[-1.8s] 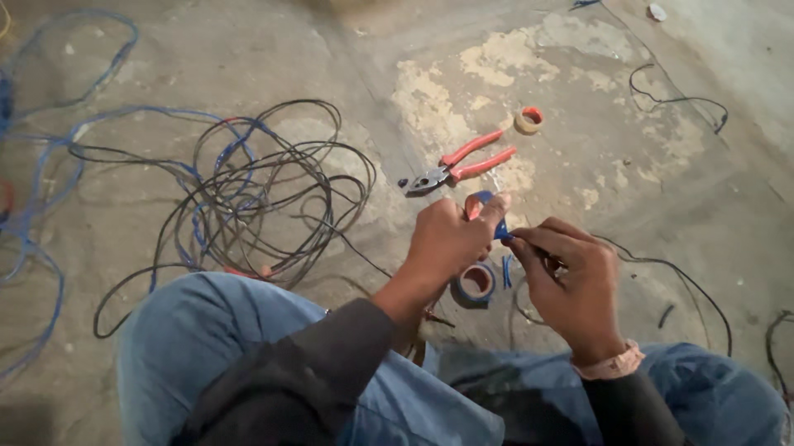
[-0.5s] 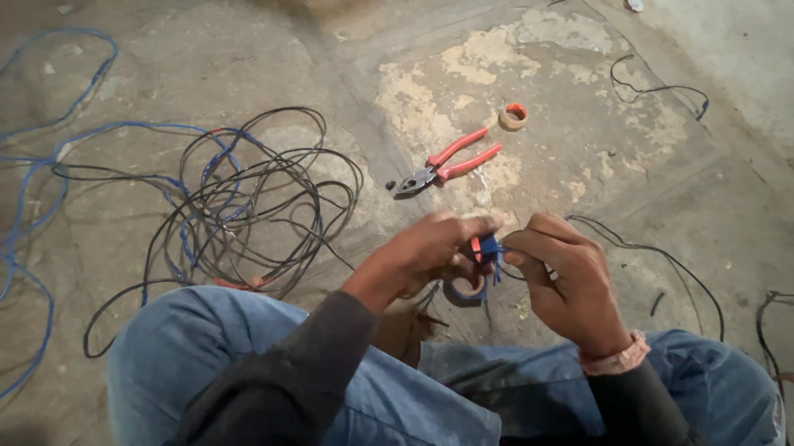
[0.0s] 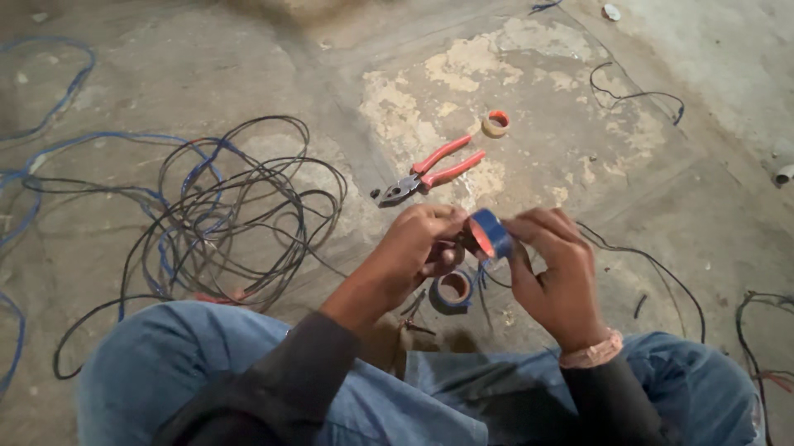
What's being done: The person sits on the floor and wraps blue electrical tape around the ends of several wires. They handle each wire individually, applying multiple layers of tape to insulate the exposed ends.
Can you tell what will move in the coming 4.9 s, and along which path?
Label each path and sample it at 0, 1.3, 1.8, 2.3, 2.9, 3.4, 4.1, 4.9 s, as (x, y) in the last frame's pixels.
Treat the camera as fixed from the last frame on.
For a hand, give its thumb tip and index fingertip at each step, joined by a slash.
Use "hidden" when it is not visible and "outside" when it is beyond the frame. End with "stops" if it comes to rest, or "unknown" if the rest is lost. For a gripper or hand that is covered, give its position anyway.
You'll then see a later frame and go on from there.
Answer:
nearly used-up blue tape roll with red-lined cardboard core: (488, 234) (491, 254) (477, 246) hidden hidden (587, 305) stops
long black wire with taped joint: (471, 227) (481, 239) (471, 225) (422, 218) (476, 219) (482, 236) (435, 206) (459, 194)
left hand: (465, 210)/(477, 231) (480, 243)/(465, 225) (455, 229)/(447, 228) (411, 215)/(405, 213) (459, 216)/(457, 221) (478, 237)/(466, 244) (425, 205)/(429, 205) (443, 203)/(447, 190)
right hand: (516, 243)/(508, 222) (477, 270)/(486, 251) (482, 243)/(499, 231) (559, 243)/(552, 223) (461, 263)/(490, 209) (471, 256)/(467, 256) (454, 306)/(448, 339) (480, 301)/(450, 285)

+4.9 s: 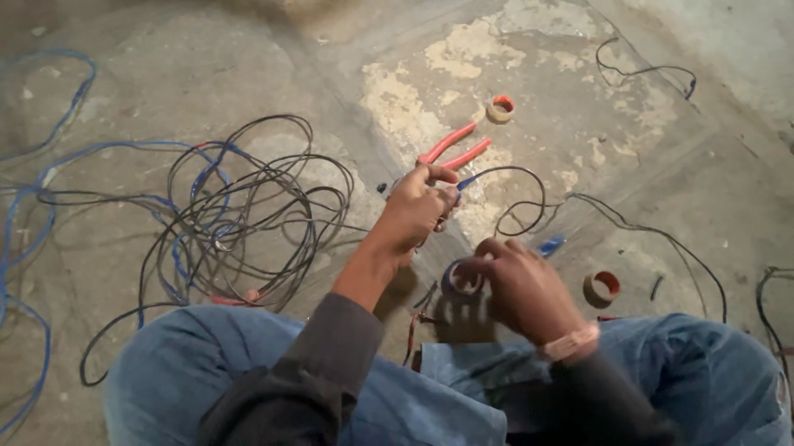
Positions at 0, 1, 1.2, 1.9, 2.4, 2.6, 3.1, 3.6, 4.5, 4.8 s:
blue electrical tape roll: (464, 279) (468, 249) (483, 218) (477, 220) (502, 221) (492, 210) (486, 215) (522, 193) (496, 215) (495, 232)
long black wire with taped joint: (466, 183) (470, 178) (480, 181) (478, 183) (475, 173) (494, 194) (491, 194) (497, 215) (494, 212) (470, 210)
left hand: (450, 194)/(454, 180) (454, 173)/(460, 180) (459, 192)/(461, 185) (464, 196)/(457, 191) (448, 177)/(456, 181) (472, 196)/(469, 185) (470, 196)/(471, 189) (476, 216)/(479, 213) (473, 212)/(465, 206) (454, 205)/(446, 201)
right hand: (492, 290)/(461, 276) (476, 271)/(468, 252) (487, 233)/(483, 231) (475, 236)/(474, 231) (509, 224)/(499, 229) (498, 224)/(488, 220) (495, 233)/(488, 225) (529, 234)/(515, 195) (487, 225)/(493, 226) (507, 237)/(495, 234)

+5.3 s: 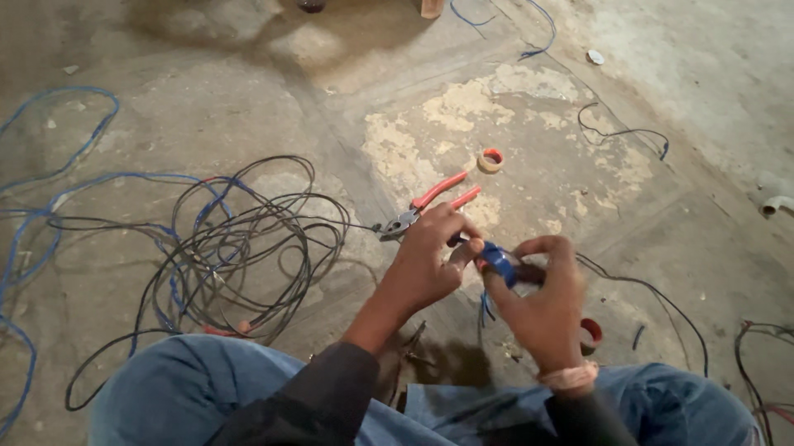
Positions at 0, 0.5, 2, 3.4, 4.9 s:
blue electrical tape roll: (498, 264) (494, 277) (500, 245) (492, 276) (489, 291)
long black wire with taped joint: (475, 245) (468, 253) (482, 268) (481, 250) (475, 263)
left hand: (471, 243)/(466, 236) (450, 249)/(442, 245) (455, 271)/(460, 264) (470, 248)/(465, 242) (479, 261)/(475, 266)
right hand: (487, 267)/(522, 254) (499, 276)/(492, 267) (511, 276)/(505, 249) (495, 270)/(490, 274) (499, 263)/(525, 307)

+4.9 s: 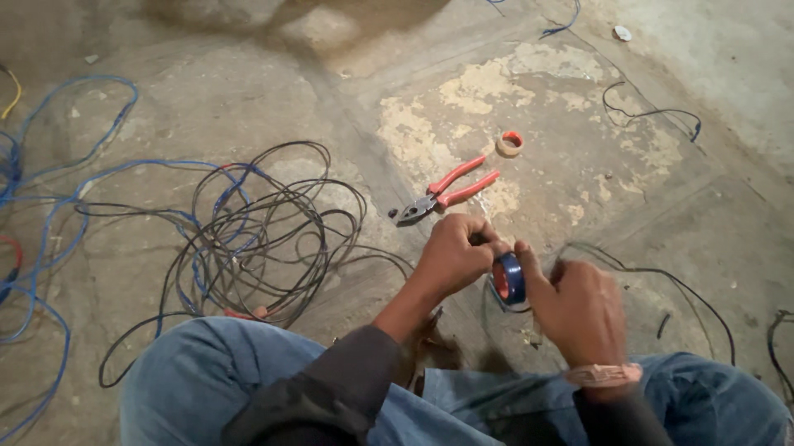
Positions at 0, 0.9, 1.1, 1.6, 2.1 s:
blue electrical tape roll: (509, 278) hidden hidden (604, 268) (560, 272)
long black wire with taped joint: (494, 249) (446, 274) (427, 246) (438, 230) (467, 294)
left hand: (498, 247)/(494, 252) (429, 214)/(428, 222) (421, 187)/(411, 208) (305, 228)/(288, 215) (316, 207)/(322, 170)
right hand: (520, 249)/(546, 294) (456, 331)/(463, 341) (479, 331)/(451, 330) (608, 240)/(594, 239) (572, 234)/(563, 232)

